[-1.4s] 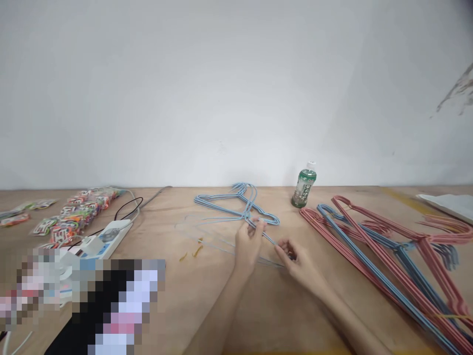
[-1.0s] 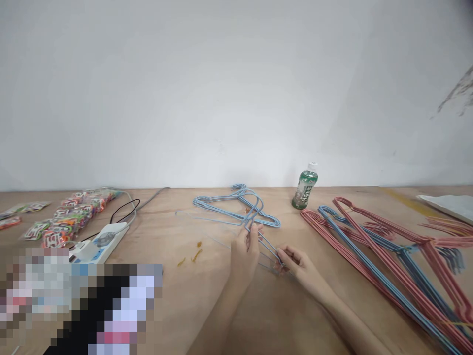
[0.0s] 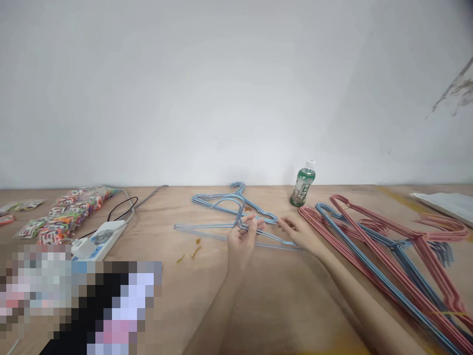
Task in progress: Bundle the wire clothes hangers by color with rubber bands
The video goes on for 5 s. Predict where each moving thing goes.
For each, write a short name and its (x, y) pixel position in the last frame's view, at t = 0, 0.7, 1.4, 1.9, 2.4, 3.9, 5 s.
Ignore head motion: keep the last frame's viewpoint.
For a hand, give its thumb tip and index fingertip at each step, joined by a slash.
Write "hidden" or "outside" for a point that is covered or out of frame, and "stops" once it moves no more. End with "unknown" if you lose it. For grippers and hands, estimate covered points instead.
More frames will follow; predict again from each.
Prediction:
bunch of blue wire hangers: (238, 225) (240, 228) (249, 232) (244, 234) (244, 236) (244, 236) (236, 233)
left hand: (258, 219)/(256, 216) (254, 219)/(254, 216) (258, 222)/(251, 207) (251, 216)/(249, 211) (250, 215)/(255, 211) (246, 214)/(250, 209) (239, 215)/(237, 206)
right hand: (278, 221)/(277, 226) (280, 212)/(278, 214) (308, 241)/(308, 240) (297, 254)/(290, 258) (295, 247)/(290, 263) (301, 244)/(299, 268) (259, 202)/(260, 204)

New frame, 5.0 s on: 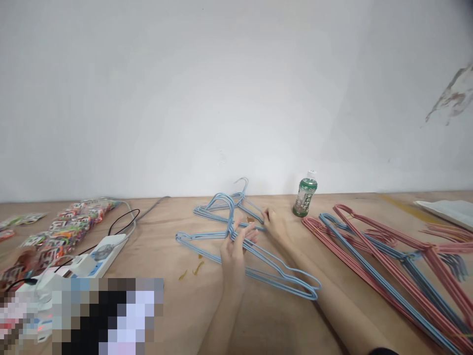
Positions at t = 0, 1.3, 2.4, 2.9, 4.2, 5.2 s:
bunch of blue wire hangers: (240, 247) (240, 248) (247, 256) (249, 257) (264, 264) (278, 325)
left hand: (244, 228)/(241, 219) (237, 228)/(240, 226) (249, 230)/(246, 219) (236, 231)/(243, 222) (259, 241)/(259, 225) (303, 326)/(284, 291)
right hand: (262, 213)/(263, 215) (259, 220)/(261, 216) (294, 266)/(304, 288) (259, 221)/(261, 216) (310, 272)/(318, 289) (321, 314)/(314, 324)

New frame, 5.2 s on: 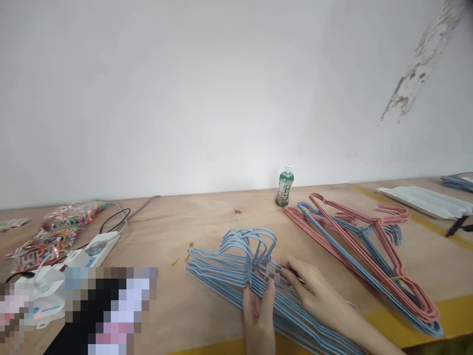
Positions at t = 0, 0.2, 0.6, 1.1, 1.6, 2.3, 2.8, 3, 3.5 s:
bunch of blue wire hangers: (251, 284) (251, 285) (250, 287) (250, 288) (251, 289) (252, 288) (248, 290) (246, 297) (249, 282)
left hand: (269, 280)/(259, 261) (267, 282)/(258, 262) (268, 291)/(258, 270) (267, 296)/(261, 279) (258, 283)/(258, 275) (255, 281)/(259, 272) (254, 286)/(251, 281) (258, 284)/(257, 275) (280, 298)/(275, 286)
right hand: (283, 270)/(279, 280) (290, 268)/(288, 280) (284, 265)/(286, 281) (275, 280)/(266, 278) (268, 290)/(269, 289) (289, 277)/(291, 282) (265, 283)/(259, 281) (268, 300)/(257, 280) (286, 302)/(272, 288)

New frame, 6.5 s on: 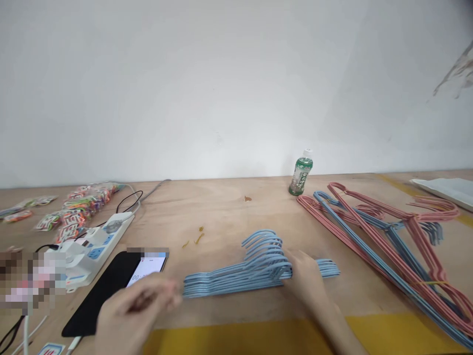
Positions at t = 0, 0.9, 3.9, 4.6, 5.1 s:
yellow rubber band: (186, 244) (210, 237) hidden hidden hidden
left hand: (162, 288)/(164, 281) (211, 239)/(212, 243) unknown
right hand: (283, 261)/(276, 262) (284, 262)/(277, 261) (287, 263)/(277, 260) (288, 264)/(273, 252) (288, 265)/(273, 252)

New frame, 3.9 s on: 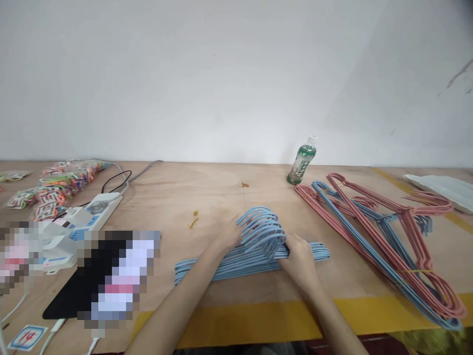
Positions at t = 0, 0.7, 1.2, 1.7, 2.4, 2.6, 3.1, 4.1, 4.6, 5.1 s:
bunch of blue wire hangers: (255, 252) (255, 252) (255, 252) (257, 253) (256, 254) (257, 254) (257, 255) (256, 253) (263, 261) (252, 264)
yellow rubber band: hidden hidden hidden hidden (232, 232) (234, 233) (241, 235) (272, 209) hidden hidden

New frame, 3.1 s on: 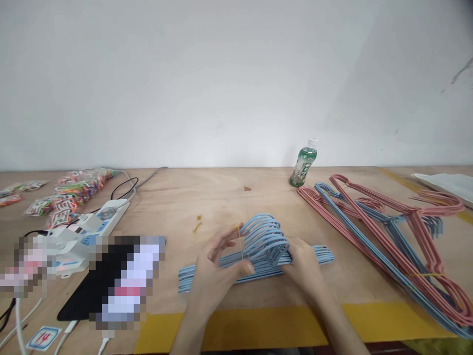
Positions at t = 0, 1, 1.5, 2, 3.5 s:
bunch of blue wire hangers: (260, 258) (259, 256) (266, 265) (255, 267) (255, 259)
yellow rubber band: (241, 239) (269, 213) hidden hidden hidden
left hand: (252, 263)/(237, 228) (285, 259)/(268, 210) (293, 257)/(284, 244) (312, 287)/(279, 261) (247, 231)/(247, 236)

